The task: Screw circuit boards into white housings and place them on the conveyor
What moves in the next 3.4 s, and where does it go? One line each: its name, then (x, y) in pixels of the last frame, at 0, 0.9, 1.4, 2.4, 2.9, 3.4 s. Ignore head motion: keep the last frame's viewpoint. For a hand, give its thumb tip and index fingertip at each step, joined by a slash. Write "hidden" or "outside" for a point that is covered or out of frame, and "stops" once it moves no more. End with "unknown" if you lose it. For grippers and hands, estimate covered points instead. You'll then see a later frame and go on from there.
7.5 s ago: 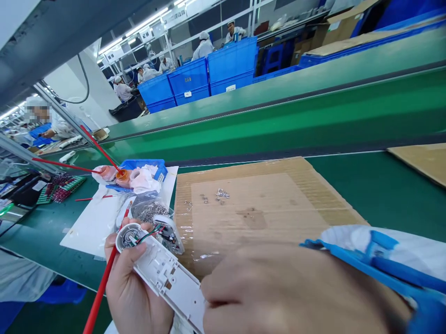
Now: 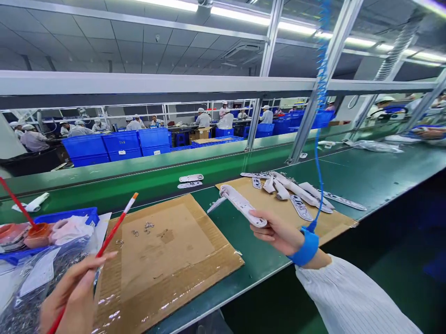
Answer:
white plastic housing with wired circuit board: (238, 203) (196, 245) (194, 244) (204, 242) stops
thin red brush: (96, 258) (185, 227) (189, 223) (203, 226) stops
left hand: (93, 270)/(99, 263) (196, 219)/(198, 217) (194, 215)/(202, 216) (203, 218)/(209, 221) stops
right hand: (249, 211)/(254, 218) (214, 234)/(208, 234) (217, 237)/(214, 242) (223, 261)/(213, 263) (222, 255)/(217, 262) (216, 254)/(221, 248)

